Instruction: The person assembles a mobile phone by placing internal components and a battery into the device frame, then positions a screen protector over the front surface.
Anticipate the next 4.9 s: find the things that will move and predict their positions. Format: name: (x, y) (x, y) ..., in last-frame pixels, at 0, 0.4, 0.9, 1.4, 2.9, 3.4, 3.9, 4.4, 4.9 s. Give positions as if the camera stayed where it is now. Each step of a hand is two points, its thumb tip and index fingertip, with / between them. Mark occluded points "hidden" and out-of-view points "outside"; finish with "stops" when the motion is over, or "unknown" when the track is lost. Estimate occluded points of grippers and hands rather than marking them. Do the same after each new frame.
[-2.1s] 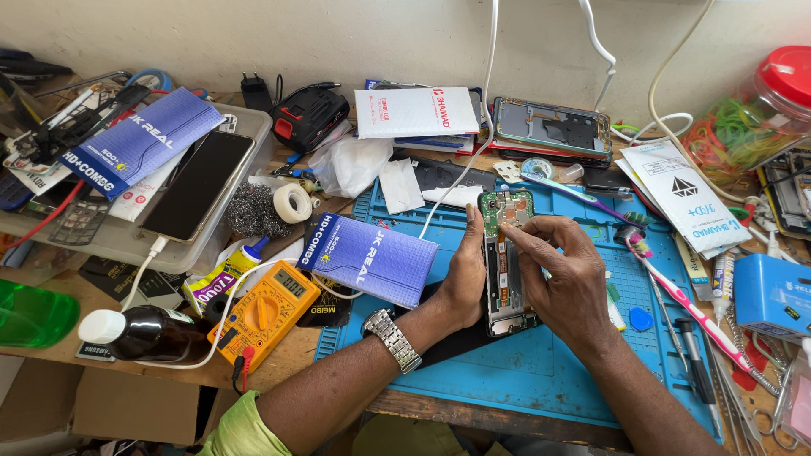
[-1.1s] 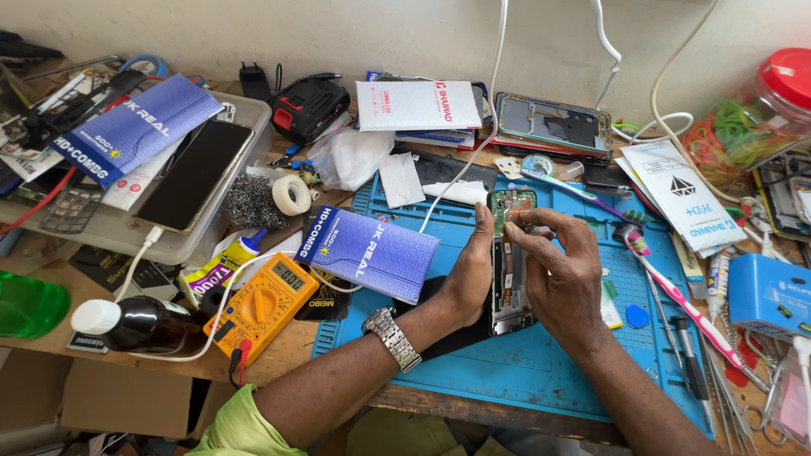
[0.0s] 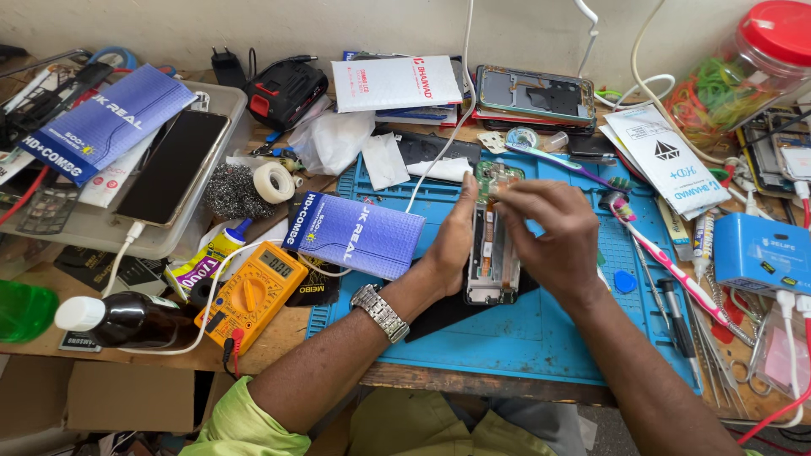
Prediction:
opened smartphone with green circuit board and black screen: (494, 234) (489, 224) (487, 217) (483, 208) (488, 218) (490, 220) (508, 206) (517, 216) (517, 217)
white phone battery with yellow edges: (579, 274) (579, 274) (579, 274) (579, 274) (476, 243) (490, 248) (510, 226) (518, 237) (511, 240)
left hand: (465, 177)/(517, 195) (454, 172)/(512, 186) (451, 176)/(506, 183) (433, 167)/(509, 175) (434, 169)/(515, 177) (436, 171)/(513, 174) (480, 172)/(510, 164) (520, 205)/(524, 188) (521, 205)/(520, 196)
right hand: (506, 205)/(507, 194) (509, 220)/(510, 200) (493, 239)/(495, 218) (481, 260)/(466, 224) (520, 243)/(519, 206) (510, 244)/(524, 196) (518, 231)/(522, 201) (544, 193)/(545, 172) (537, 195)/(546, 178)

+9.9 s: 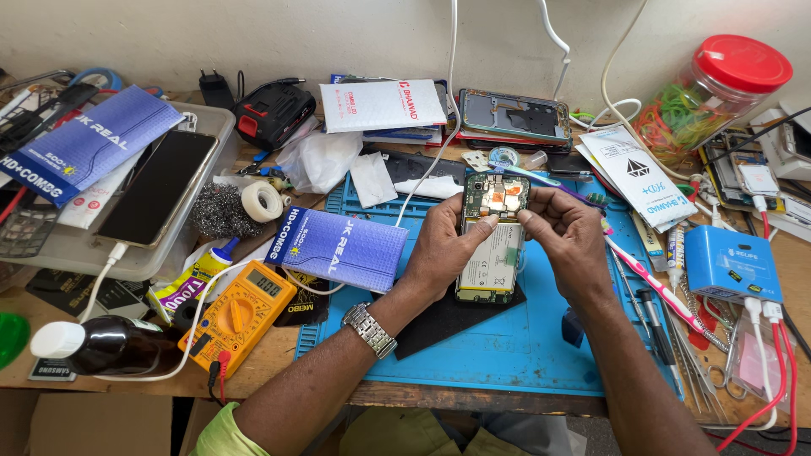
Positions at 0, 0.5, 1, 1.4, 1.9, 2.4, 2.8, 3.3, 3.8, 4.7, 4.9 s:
right hand: (520, 214)/(515, 197) (509, 221)/(513, 201) (510, 220)/(516, 204) (513, 218)/(517, 203) (511, 218)/(515, 204) (510, 219)/(515, 204) (514, 216)/(517, 202) (514, 219)/(522, 201) (518, 212)/(521, 201) (523, 211)/(540, 184) (522, 212)/(541, 182)

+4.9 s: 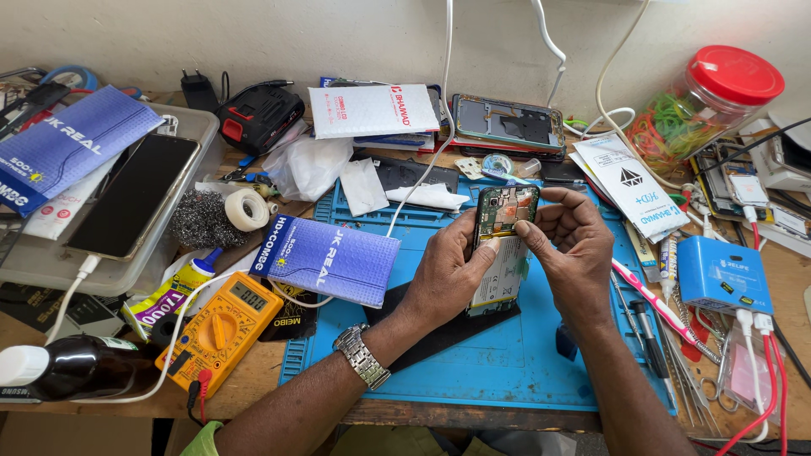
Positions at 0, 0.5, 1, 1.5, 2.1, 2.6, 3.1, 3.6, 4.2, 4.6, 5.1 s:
opened smartphone with green circuit board and black screen: (501, 248) (501, 249) (497, 247) (511, 243) (509, 246) (508, 245) (505, 244) (507, 243) (480, 241) (473, 246) (481, 245)
white phone battery with yellow edges: (499, 270) (499, 270) (495, 271) (506, 263) (505, 264) (506, 263) (504, 261) (505, 261) (482, 261) (478, 265) (486, 264)
left hand: (497, 241)/(505, 224) (498, 243)/(507, 225) (501, 239)/(506, 222) (509, 251)/(508, 227) (506, 254)/(508, 229) (508, 255)/(507, 231) (506, 253)/(503, 234) (508, 251)/(503, 233) (477, 220)/(483, 200) (468, 216)/(476, 196) (456, 222)/(485, 201)
right hand: (518, 227)/(537, 197) (518, 229)/(542, 188) (518, 241)/(544, 191) (520, 255)/(548, 216) (521, 256)/(544, 223) (519, 253)/(543, 223) (517, 250)/(539, 224) (517, 248)/(541, 218) (504, 235)/(524, 204) (488, 240)/(487, 212) (492, 226)/(494, 213)

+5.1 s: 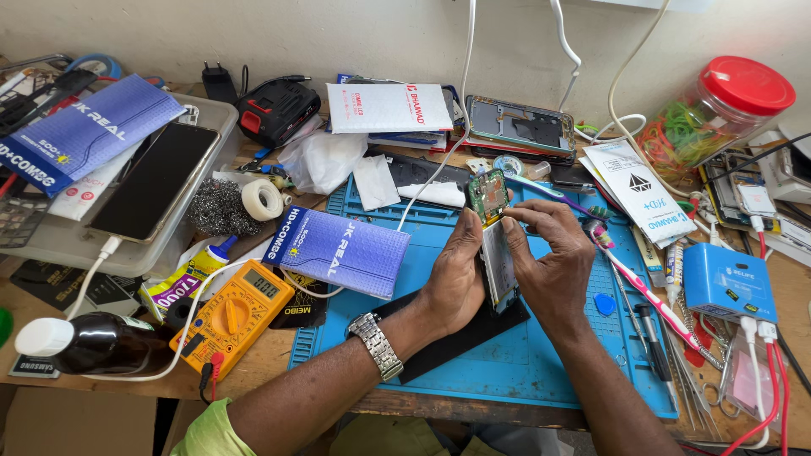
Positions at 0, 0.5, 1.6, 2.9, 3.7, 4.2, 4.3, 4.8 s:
opened smartphone with green circuit board and black screen: (494, 241) (499, 244) (502, 246) (498, 245) (500, 247) (493, 249) (491, 249) (470, 222)
left hand: (471, 217)/(500, 198) (486, 227)/(490, 179) (490, 228)/(494, 180) (486, 226)/(490, 179) (483, 219)/(509, 199) (463, 208)/(507, 204) (461, 209)/(512, 206) (446, 193)/(451, 153)
right hand: (506, 222)/(508, 210) (512, 220)/(513, 214) (520, 230)/(513, 216) (526, 240)/(508, 215) (522, 241)/(507, 221) (519, 242)/(500, 214) (517, 244)/(496, 217) (471, 266)/(479, 226)

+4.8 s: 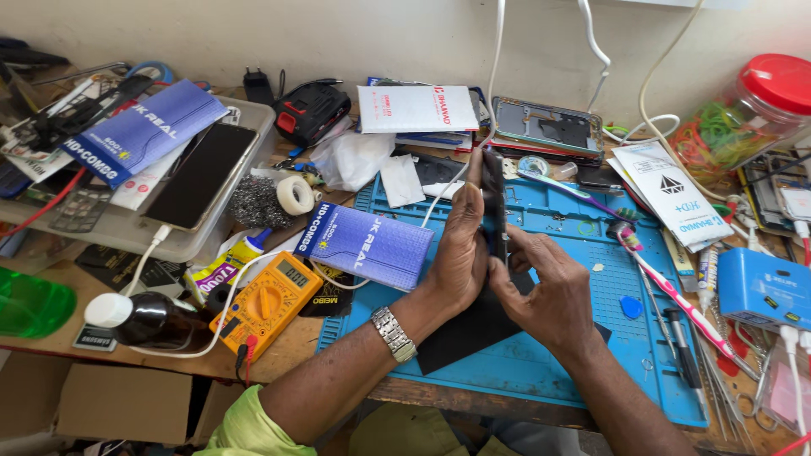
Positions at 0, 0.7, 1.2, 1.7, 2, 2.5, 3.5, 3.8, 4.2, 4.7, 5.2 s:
opened smartphone with green circuit board and black screen: (495, 218) (508, 237) (514, 245) (513, 244) (511, 244) (513, 246) (514, 247) (507, 247) stops
left hand: (472, 189)/(477, 151) (517, 233)/(512, 211) (523, 246)/(520, 217) (526, 246)/(520, 213) (524, 246)/(519, 212) (524, 241)/(521, 214) (529, 243)/(527, 212) (523, 241)/(519, 212) stops
right hand: (495, 261)/(504, 222) (541, 250)/(534, 240) (542, 254)/(536, 249) (542, 256)/(537, 253) (542, 256)/(537, 252) (544, 256)/(537, 252) (548, 253)/(541, 250) (544, 250)/(536, 247) stops

